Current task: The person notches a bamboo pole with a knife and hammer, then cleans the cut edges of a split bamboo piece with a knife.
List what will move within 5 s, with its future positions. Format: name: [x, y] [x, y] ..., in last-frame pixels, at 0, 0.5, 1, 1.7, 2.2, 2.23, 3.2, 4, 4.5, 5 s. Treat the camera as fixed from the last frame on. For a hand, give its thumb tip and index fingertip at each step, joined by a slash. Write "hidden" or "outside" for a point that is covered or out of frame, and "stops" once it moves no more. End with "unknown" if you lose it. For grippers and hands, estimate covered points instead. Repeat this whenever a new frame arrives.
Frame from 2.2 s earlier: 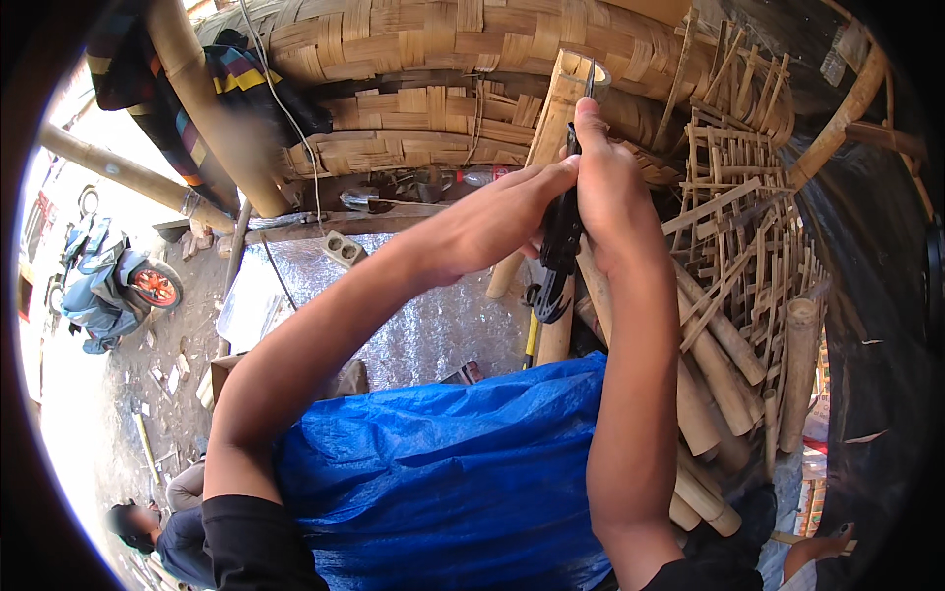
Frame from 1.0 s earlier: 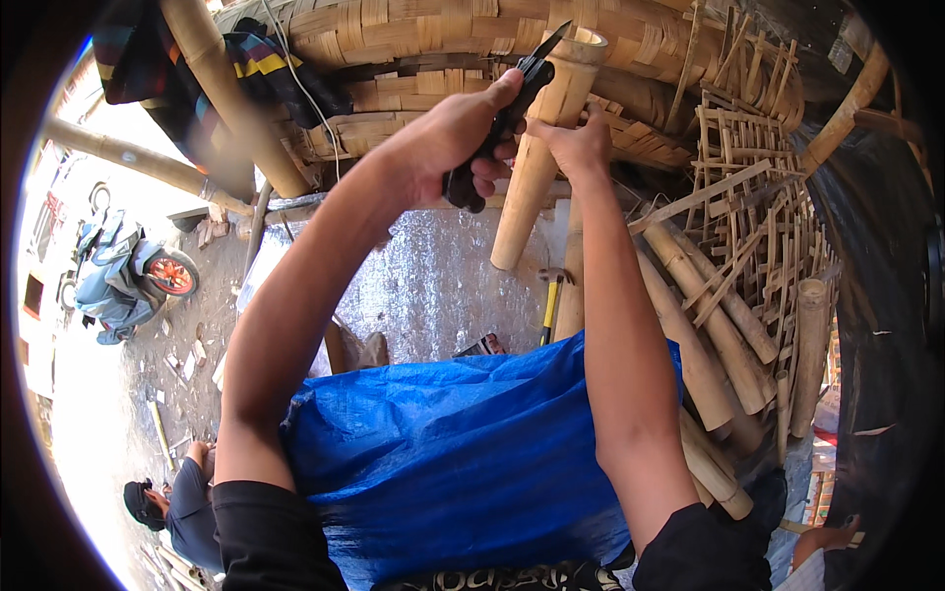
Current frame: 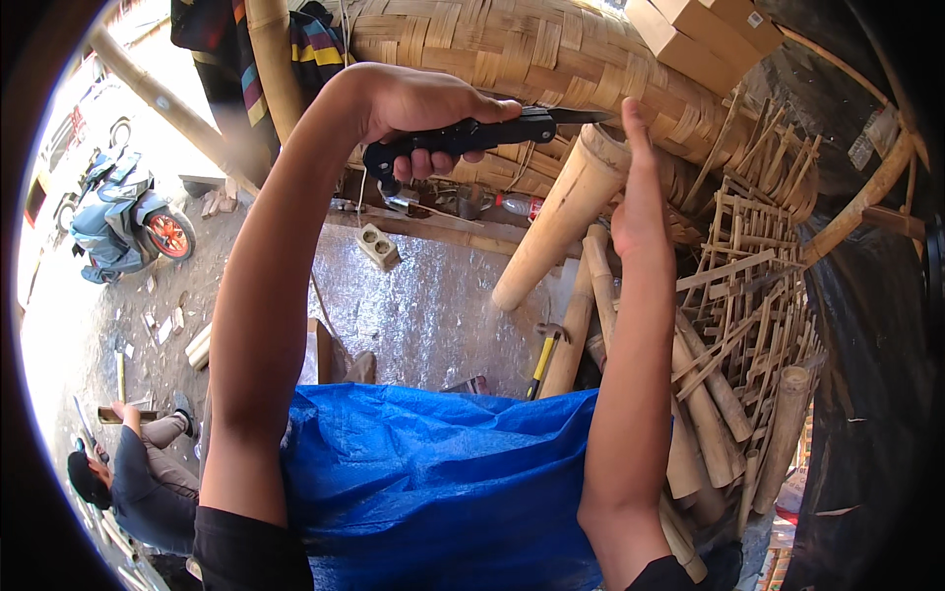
black multi-tool knife: [470, 136] [469, 129] [465, 125] [450, 112] [476, 114] [479, 116] [522, 111] [509, 111] stops
thick notched bamboo pole: [561, 219] [564, 216] [560, 216] [552, 218] [560, 214] [562, 215] [583, 222] [543, 248] stops
yellow-handled claw hammer: [545, 358] [545, 358] [545, 358] [545, 358] [545, 358] [545, 358] [545, 358] [545, 358] [541, 369] [719, 314]
left hand: [518, 109]/[456, 156] [517, 107]/[459, 151] [520, 105]/[457, 149] [512, 100]/[436, 135] [491, 154]/[487, 110] [486, 152]/[487, 108] [491, 110]/[489, 104] [492, 110]/[488, 119] [458, 108]/[458, 105] [456, 105]/[457, 108]
right hand: [634, 104]/[621, 129] [639, 116]/[613, 121] [630, 116]/[607, 117] [604, 108]/[597, 110] [611, 105]/[605, 107] [611, 106]/[606, 107] [695, 131]/[640, 117] [601, 311]/[616, 341] [521, 396]/[539, 396] [703, 369]/[711, 342]

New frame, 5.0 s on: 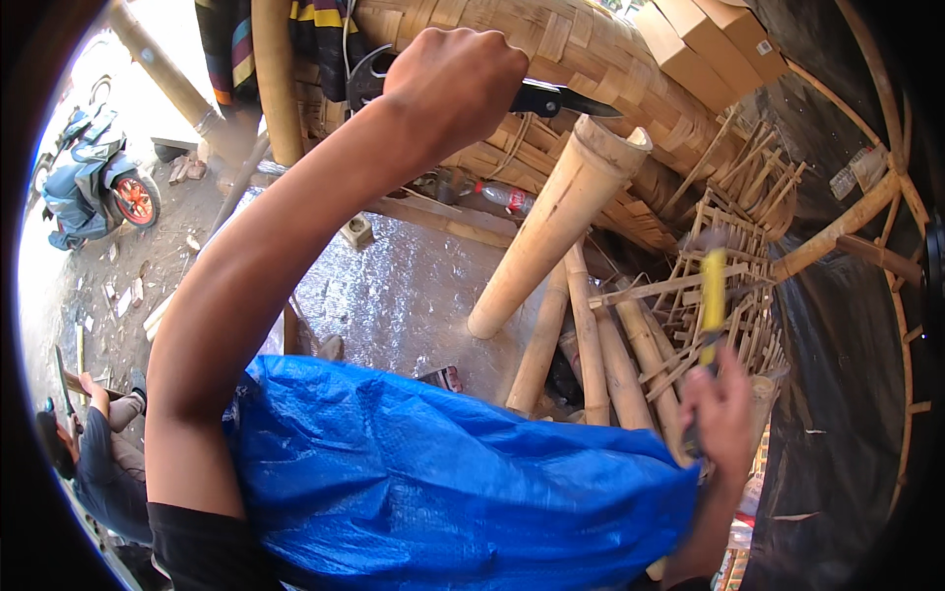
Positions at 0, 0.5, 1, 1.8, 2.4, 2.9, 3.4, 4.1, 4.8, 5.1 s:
black multi-tool knife: [529, 98] [562, 116] [571, 126] [572, 127] [577, 137] [581, 145] [590, 154] [594, 155] [552, 140] [523, 136]
yellow-handled claw hammer: [712, 318] [745, 207] [728, 205] [849, 158] [844, 180] [793, 220] [776, 223] [650, 225] [620, 217] [633, 215]
left hand: [481, 82]/[481, 86] [513, 97]/[507, 105] [517, 110]/[509, 117] [522, 112]/[513, 116] [526, 118]/[521, 124] [530, 124]/[525, 130] [536, 132]/[531, 137] [543, 136]/[544, 123] [483, 138]/[507, 121] [495, 150]/[459, 110]
right hand: [692, 369]/[698, 344] [770, 267]/[768, 199] [762, 276]/[756, 207] [836, 247]/[845, 176] [813, 274]/[832, 204] [783, 303]/[804, 236] [768, 307]/[794, 239] [634, 292]/[627, 291] [612, 274]/[610, 293] [621, 274]/[615, 290]

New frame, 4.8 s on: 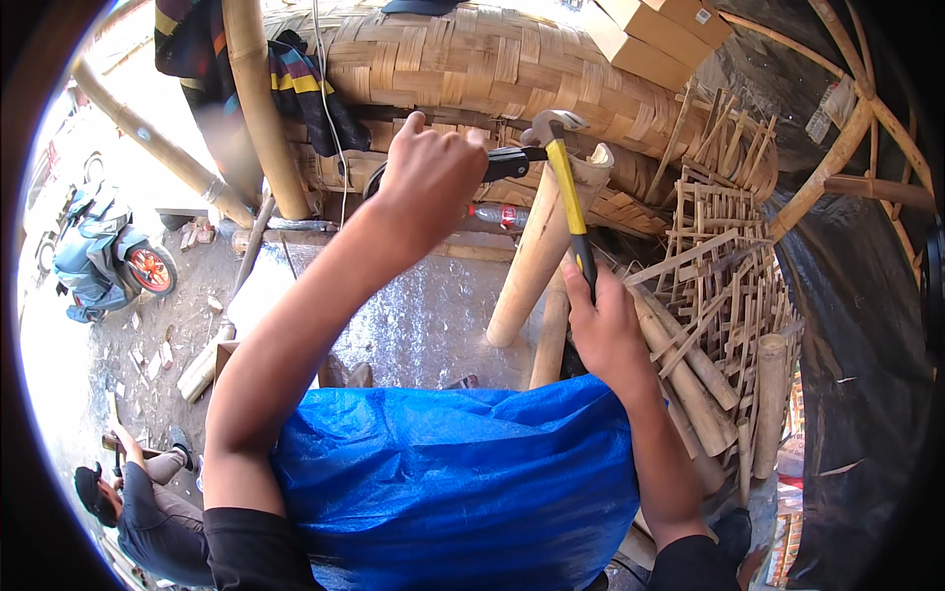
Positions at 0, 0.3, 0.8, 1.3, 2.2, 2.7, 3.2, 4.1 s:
black multi-tool knife: [499, 163] [475, 164] [464, 172] [453, 186] [436, 188] [422, 158] [443, 158] [463, 177]
yellow-handled claw hammer: [573, 214] [584, 210] [574, 213] [584, 224] [720, 311] [660, 343] stops
slender bamboo stick: [590, 339] [590, 339] [590, 339] [590, 339] [590, 339] [590, 339] [648, 342] [605, 197]
left hand: [441, 174]/[459, 155] [454, 182]/[418, 155] [450, 190]/[450, 187] [475, 168]/[489, 212] [438, 208]/[416, 215] [439, 146]/[432, 195] [476, 134]/[458, 178] [504, 145]/[483, 186]
right hand: [571, 266]/[578, 282] [580, 264]/[584, 279] [574, 262]/[577, 282] [581, 278]/[583, 295] [694, 336]/[691, 366] [590, 406]/[627, 390] [690, 450]/[690, 441] [643, 260]/[654, 267]

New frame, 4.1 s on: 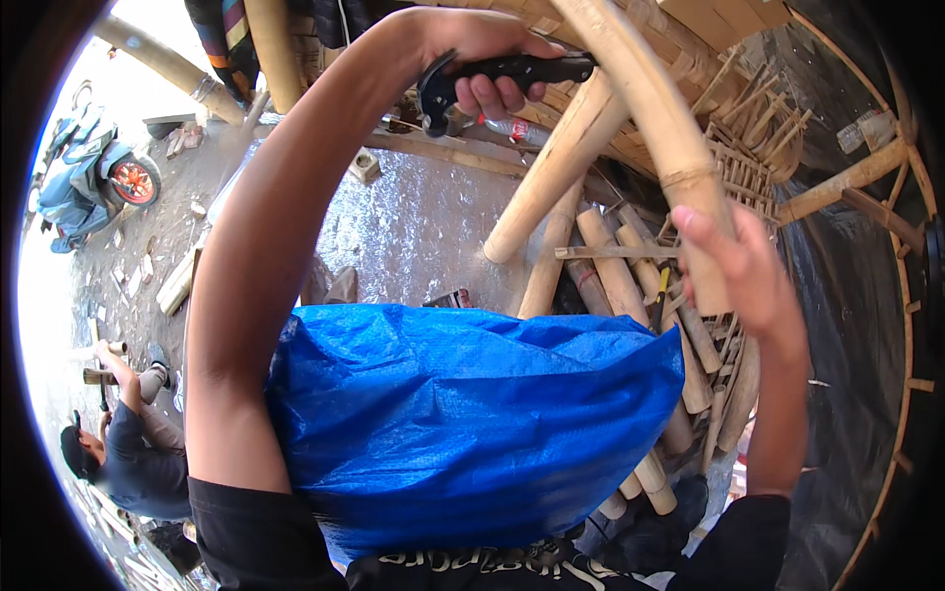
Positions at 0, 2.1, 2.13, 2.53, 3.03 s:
black multi-tool knife: [505, 72] [509, 86] [512, 89] [497, 95] [495, 74]
slender bamboo stick: [667, 126] [651, 147] [652, 149] [630, 151] [602, 128]
left hand: [556, 49]/[528, 85] [573, 75]/[543, 108] [573, 76]/[544, 110] [527, 37]/[524, 118] [461, 110]/[497, 67]
right hand: [699, 200]/[698, 211] [679, 231]/[667, 254] [682, 235]/[666, 256] [663, 254]/[617, 265] [627, 235]/[583, 248]

